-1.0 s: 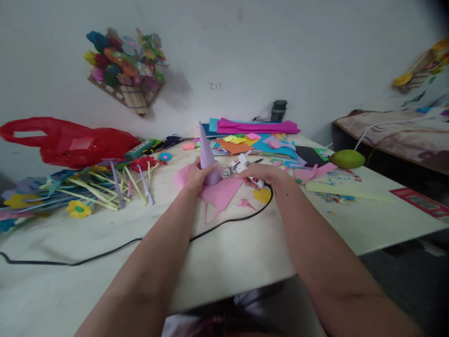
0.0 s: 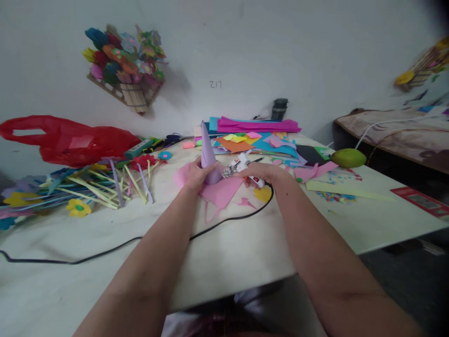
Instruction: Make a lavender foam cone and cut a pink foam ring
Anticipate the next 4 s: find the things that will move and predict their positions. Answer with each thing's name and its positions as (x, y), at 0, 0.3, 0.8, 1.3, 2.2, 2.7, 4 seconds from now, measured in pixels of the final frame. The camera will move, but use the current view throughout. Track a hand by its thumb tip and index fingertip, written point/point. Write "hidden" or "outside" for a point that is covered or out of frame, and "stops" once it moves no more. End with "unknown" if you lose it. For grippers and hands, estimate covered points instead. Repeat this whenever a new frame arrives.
left hand: (218, 164)/(212, 158) (217, 164)/(212, 158) (218, 165)/(213, 158) (220, 166)/(212, 156) (219, 153)/(214, 153) (218, 153)/(214, 154) (193, 163)/(190, 160)
right hand: (232, 177)/(245, 182) (233, 174)/(247, 178) (232, 173)/(243, 177) (229, 166)/(237, 172) (231, 163)/(235, 170) (229, 163)/(234, 169) (227, 159)/(232, 165)

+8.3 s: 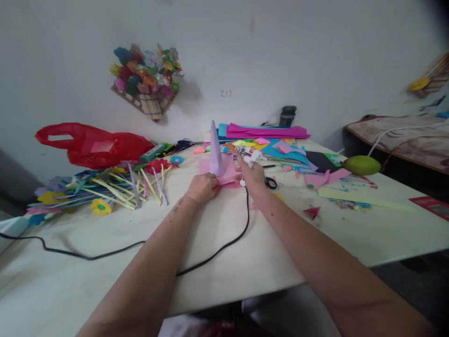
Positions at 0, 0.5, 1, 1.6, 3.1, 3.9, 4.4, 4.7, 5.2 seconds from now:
pink foam sheet: (224, 176) (224, 187) (224, 187) (224, 187) (224, 187) hidden hidden (224, 182) (224, 182)
left hand: (218, 185)/(220, 189) (214, 162)/(205, 161) (227, 165)/(216, 153) (226, 165)/(218, 156) (228, 158)/(223, 152) unknown
right hand: (238, 157)/(237, 162) (237, 163)/(238, 167) (237, 164)/(237, 167) (237, 165)/(237, 168) (239, 163)/(238, 168) (238, 164)/(238, 168) (237, 162)/(237, 168) (237, 164)/(237, 168) (236, 166)/(237, 170)

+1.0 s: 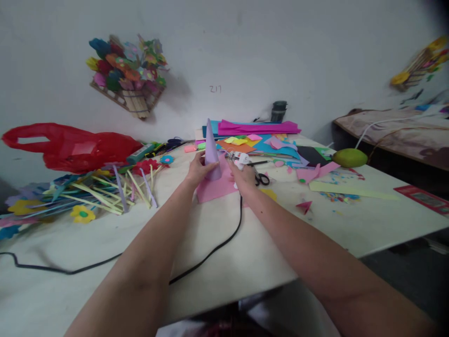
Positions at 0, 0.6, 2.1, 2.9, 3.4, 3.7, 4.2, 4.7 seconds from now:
lavender foam cone: (211, 154) (211, 154) (211, 153) hidden hidden (202, 159) stops

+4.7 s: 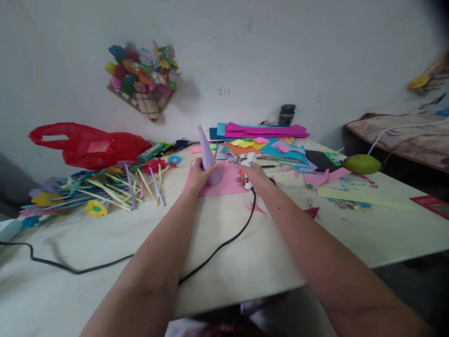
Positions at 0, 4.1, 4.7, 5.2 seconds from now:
white hot glue gun: (248, 162) (238, 171) (241, 166) (201, 161)
left hand: (217, 164)/(208, 161) (210, 158)/(213, 162) (185, 153)/(198, 158) (184, 180)/(183, 182)
right hand: (234, 165)/(237, 169) (231, 186)/(240, 186) (232, 176)/(236, 184) (197, 179)/(198, 177)

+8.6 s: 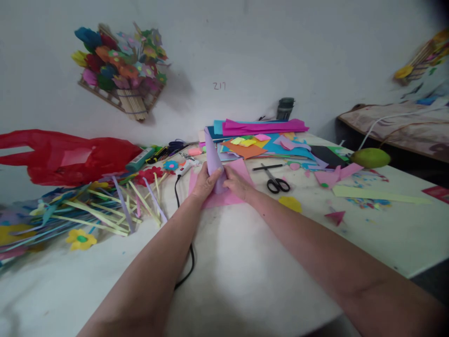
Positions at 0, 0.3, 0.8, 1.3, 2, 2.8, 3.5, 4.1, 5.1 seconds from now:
left hand: (221, 169)/(216, 165) (221, 170)/(216, 164) (219, 168)/(214, 164) (210, 157)/(215, 157) (216, 154)/(217, 157) (216, 147)/(217, 154) stops
right hand: (223, 185)/(214, 167) (224, 186)/(214, 168) (224, 186)/(214, 166) (212, 187)/(214, 165) (210, 185)/(214, 171) stops

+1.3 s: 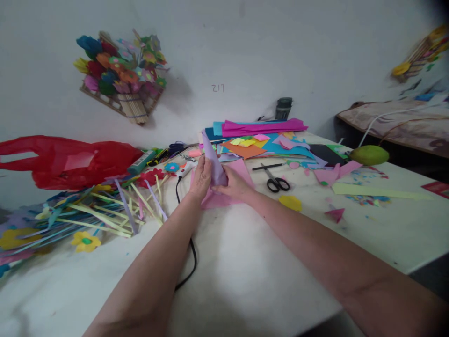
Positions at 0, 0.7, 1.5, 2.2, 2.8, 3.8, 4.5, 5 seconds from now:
left hand: (210, 158)/(215, 158) (215, 155)/(217, 158) (215, 148)/(217, 155) stops

